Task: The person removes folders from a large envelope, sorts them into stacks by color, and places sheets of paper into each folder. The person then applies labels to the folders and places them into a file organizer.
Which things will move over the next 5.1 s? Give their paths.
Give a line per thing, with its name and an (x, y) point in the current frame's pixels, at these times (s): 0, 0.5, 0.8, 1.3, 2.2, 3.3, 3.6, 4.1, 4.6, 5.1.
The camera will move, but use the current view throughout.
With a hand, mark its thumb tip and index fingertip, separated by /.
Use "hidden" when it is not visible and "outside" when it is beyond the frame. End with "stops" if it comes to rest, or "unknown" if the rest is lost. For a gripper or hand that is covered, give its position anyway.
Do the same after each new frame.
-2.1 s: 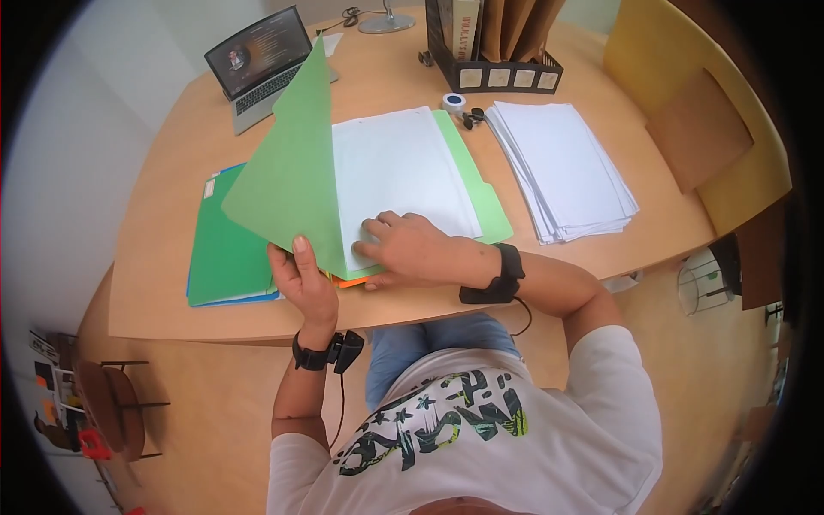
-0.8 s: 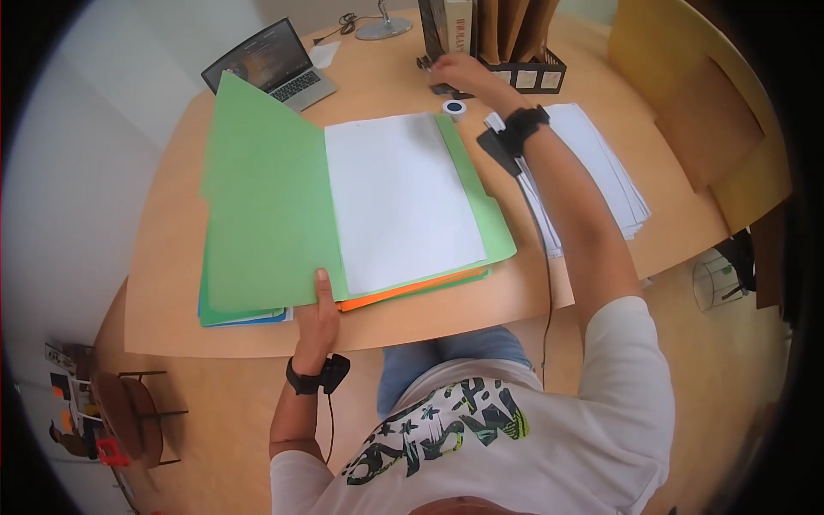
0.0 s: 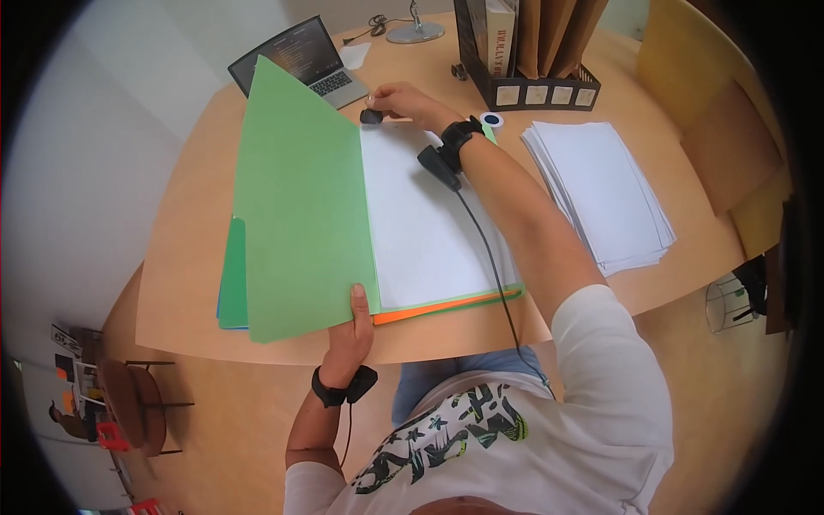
green file folder: (360, 216) (435, 203) (443, 216) (440, 226) (440, 226) (440, 226) (440, 226) (440, 226) (430, 218) (427, 231)
bunch of black keys: (371, 115) (496, 111) (516, 144) stops
white label roll with blue core: (491, 121) (491, 121) (491, 121) (491, 124) (371, 173) (367, 177) (379, 166) (491, 123) stops
left hand: (359, 288)/(354, 269) (401, 301)/(404, 255) (416, 306)/(409, 267) (397, 205)/(392, 194) (384, 183)/(364, 153) (384, 191)/(364, 162) (388, 191)/(367, 156) (378, 206)/(349, 181) (358, 202)/(347, 184) (357, 220)/(353, 212)
right hand: (368, 101)/(368, 105) (490, 99)/(496, 94) (510, 139)/(514, 133) (493, 126)/(493, 109) (380, 170)/(374, 158) (368, 153)/(368, 169) (382, 164)/(376, 159) (492, 135)/(489, 112) (497, 206)/(502, 191) (503, 198)/(500, 187)

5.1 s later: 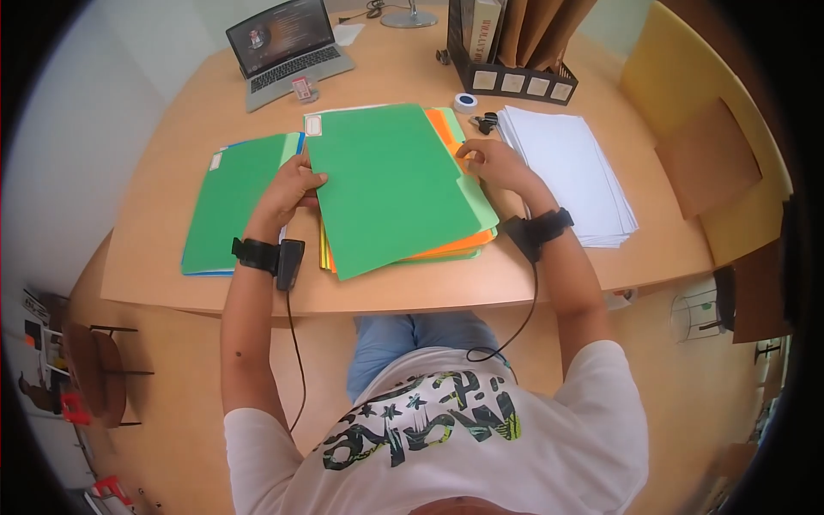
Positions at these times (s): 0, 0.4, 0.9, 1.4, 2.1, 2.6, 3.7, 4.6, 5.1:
green file folder: (390, 187) (270, 182) (241, 211) (249, 205) stops
orange file folder: (451, 246) (451, 246) (451, 246) (451, 246) (451, 246) (409, 182) (407, 186) (331, 182) (368, 170)
white paper sheets: (573, 170) (573, 170) (573, 170) (573, 170) (573, 170) (573, 170) (567, 170) (402, 167) (419, 171)
left hand: (324, 170)/(322, 165) (214, 170)/(219, 155) (189, 202)/(190, 189) (200, 199)/(197, 198) (418, 261)/(411, 221) (399, 245)/(402, 230) (376, 225)/(378, 215) (302, 239)/(302, 215) (350, 237)/(353, 218)
right hand: (467, 164)/(465, 156) (464, 166)/(466, 158) (462, 163)/(464, 160) (461, 164)/(465, 159) (465, 168)/(464, 159) (567, 239)/(567, 200) (604, 193)/(593, 201) (372, 245)/(368, 235) (383, 280)/(364, 239)

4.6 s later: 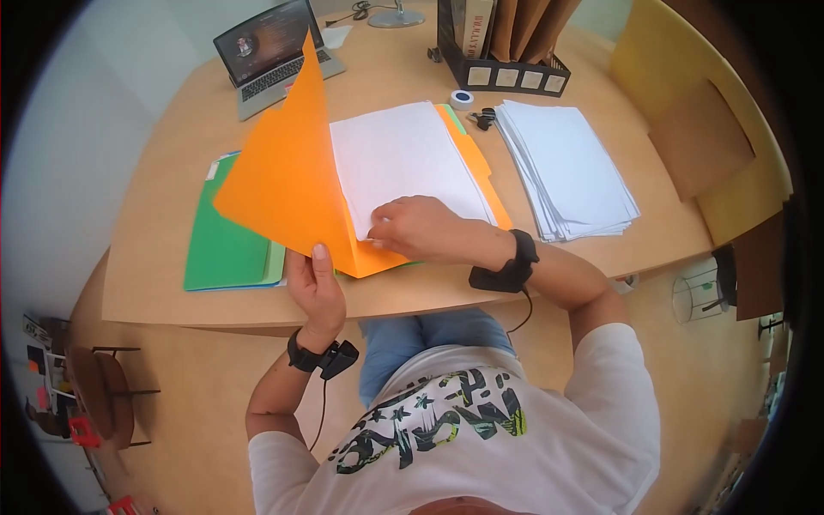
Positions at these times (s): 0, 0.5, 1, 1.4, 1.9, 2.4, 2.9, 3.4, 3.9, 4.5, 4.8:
orange file folder: (337, 187) (374, 172) (418, 178) (418, 178) (413, 175) (343, 173) (345, 176) (347, 177) (344, 173) stops
white paper sheets: (406, 167) (423, 170) (378, 110) (378, 110) (428, 244) (406, 182) (416, 189) (411, 198) (408, 196) (411, 191) (411, 186)
bunch of black keys: (483, 118) (483, 118) (483, 118) (477, 116) (476, 118) (460, 91) (391, 100) (375, 109) (388, 89) (381, 91) (397, 72)
left hand: (313, 247)/(310, 222) (362, 242)/(365, 223) (391, 262)/(402, 243) (382, 261)/(398, 236) (361, 251)/(353, 214) (316, 229)/(316, 220) (326, 230)/(321, 213) (340, 233)/(335, 221) (349, 232)/(336, 214) stops
right hand: (383, 248)/(377, 238) (398, 283)/(376, 242) (487, 105)/(487, 103) (476, 121)/(482, 116) (479, 120)/(481, 115) (444, 76)/(444, 76) (384, 87)/(387, 92) (374, 95)/(376, 99) (385, 75)/(383, 79) (376, 82)/(376, 88) (395, 64)/(398, 65)

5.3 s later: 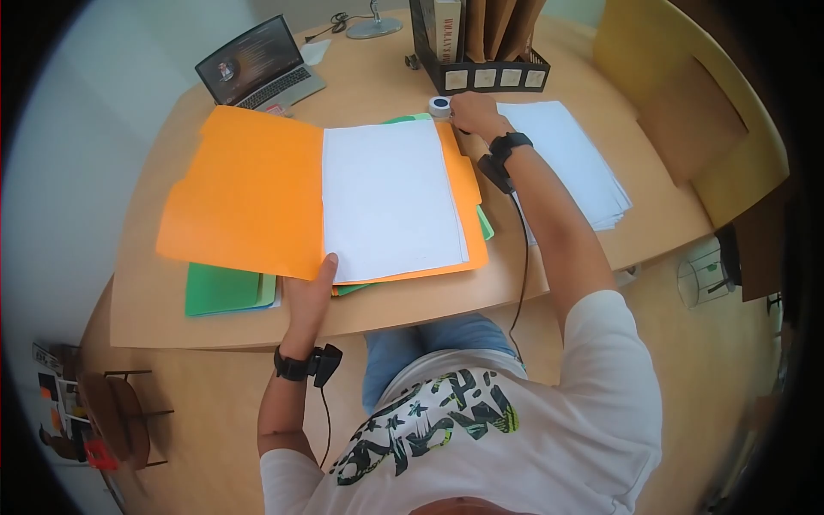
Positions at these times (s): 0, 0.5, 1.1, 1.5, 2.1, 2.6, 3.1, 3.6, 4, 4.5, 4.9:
orange file folder: (319, 200) (316, 204) (401, 190) (398, 190) (398, 199) (396, 207) stops
white paper sheets: (390, 200) (388, 204) (433, 264) (439, 257) (374, 283) stops
white label roll with blue core: (440, 106) (440, 106) (440, 106) (440, 106) (440, 106) (438, 106) (392, 103) (352, 196) (340, 185) (346, 207) (350, 204)
left hand: (331, 257)/(318, 240) (341, 264)/(328, 254) (353, 279)/(357, 233) (358, 274)/(352, 226) (370, 279)/(365, 238) (383, 284)/(362, 238) (373, 258)/(338, 199) (364, 211)/(346, 180) (344, 197)/(334, 175) (353, 219)/(345, 197) (355, 216)/(344, 196)
right hand: (459, 115)/(459, 113) (404, 209)/(390, 174) (427, 167)/(428, 160) (418, 184)/(420, 169) (452, 108)/(450, 104) (444, 114)/(442, 108) (405, 95)/(391, 105) (366, 198)/(350, 173) (377, 187)/(363, 182) (355, 160)/(322, 157) (345, 164)/(343, 156)

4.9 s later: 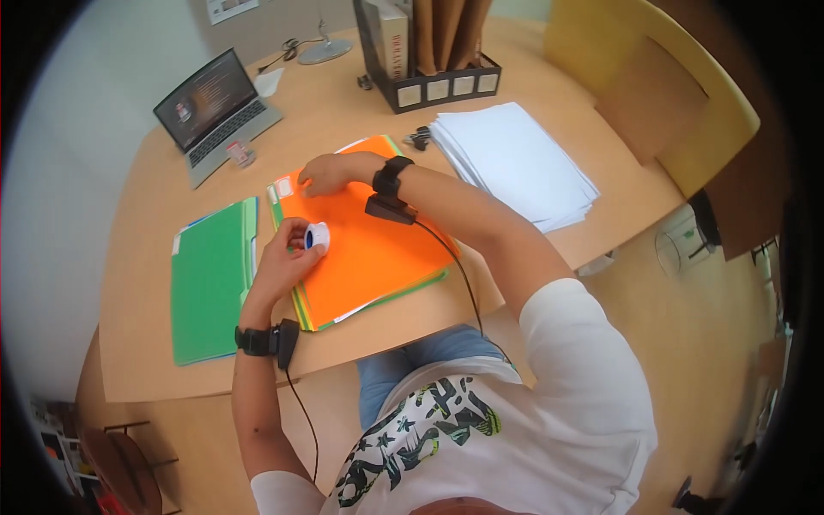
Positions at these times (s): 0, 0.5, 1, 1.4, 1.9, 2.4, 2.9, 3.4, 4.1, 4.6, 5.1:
orange file folder: (367, 238) (367, 238) (367, 238) (367, 238) (352, 221) (299, 234) (299, 238) (359, 225) (301, 225) (215, 280) (214, 279)
white paper sheets: (350, 313) (350, 313) (350, 313) (350, 313) (350, 313) (366, 224) (365, 228) hidden hidden hidden hidden
white label roll with blue core: (317, 237) (342, 168) (406, 118) stops
left hand: (323, 248)/(310, 229) (348, 254)/(322, 209) (351, 318)/(333, 277) (363, 306)/(348, 277) (330, 293)/(328, 278) (291, 306)/(290, 292) (307, 308)/(303, 294) (318, 281)/(288, 268) (227, 272)/(220, 253) (169, 318)/(168, 302) (362, 309)/(348, 269)
right hand: (308, 196)/(305, 187) (338, 179)/(338, 164) (409, 126)/(407, 112) (393, 125)/(396, 120) (438, 215)/(439, 211) (409, 217)/(437, 209) (416, 213)/(424, 212) (416, 192)/(447, 205) (395, 207)/(398, 206) (399, 226)/(395, 213) (402, 228)/(397, 215)

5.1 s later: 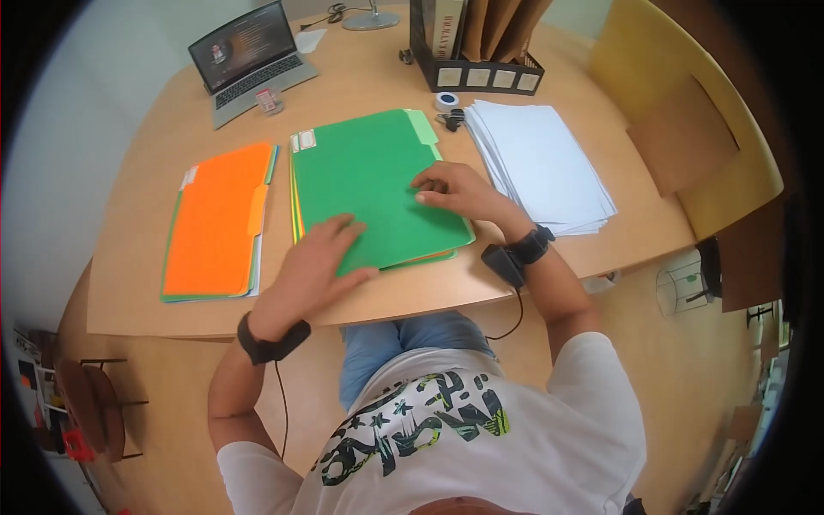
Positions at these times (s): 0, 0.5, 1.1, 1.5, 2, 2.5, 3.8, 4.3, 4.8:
green file folder: (376, 191) (376, 191) (377, 191) (377, 191) (303, 197) (295, 198) (364, 189) (355, 194) (355, 194)
white paper sheets: (543, 164) (543, 164) (543, 164) (547, 166) (488, 118) (356, 184) (382, 264) stops
bunch of black keys: (451, 118) (451, 118) (451, 118) (451, 118) (451, 118) (451, 118) (446, 114) (323, 90) (299, 106)
left hand: (366, 271)/(360, 229) (375, 276)/(365, 236) (352, 257)/(351, 236) (341, 249)/(338, 234) (275, 266)/(277, 247) (277, 268)/(281, 247) (308, 281)/(325, 239) (308, 284)/(328, 248) (311, 282)/(330, 248)
right hand: (421, 199)/(418, 186) (476, 122)/(489, 119) (545, 234)/(541, 196) (546, 220)/(540, 205) (508, 156)/(498, 134) (349, 259)/(343, 250) (445, 105)/(448, 104) (324, 77)/(326, 79) (296, 92)/(298, 98)

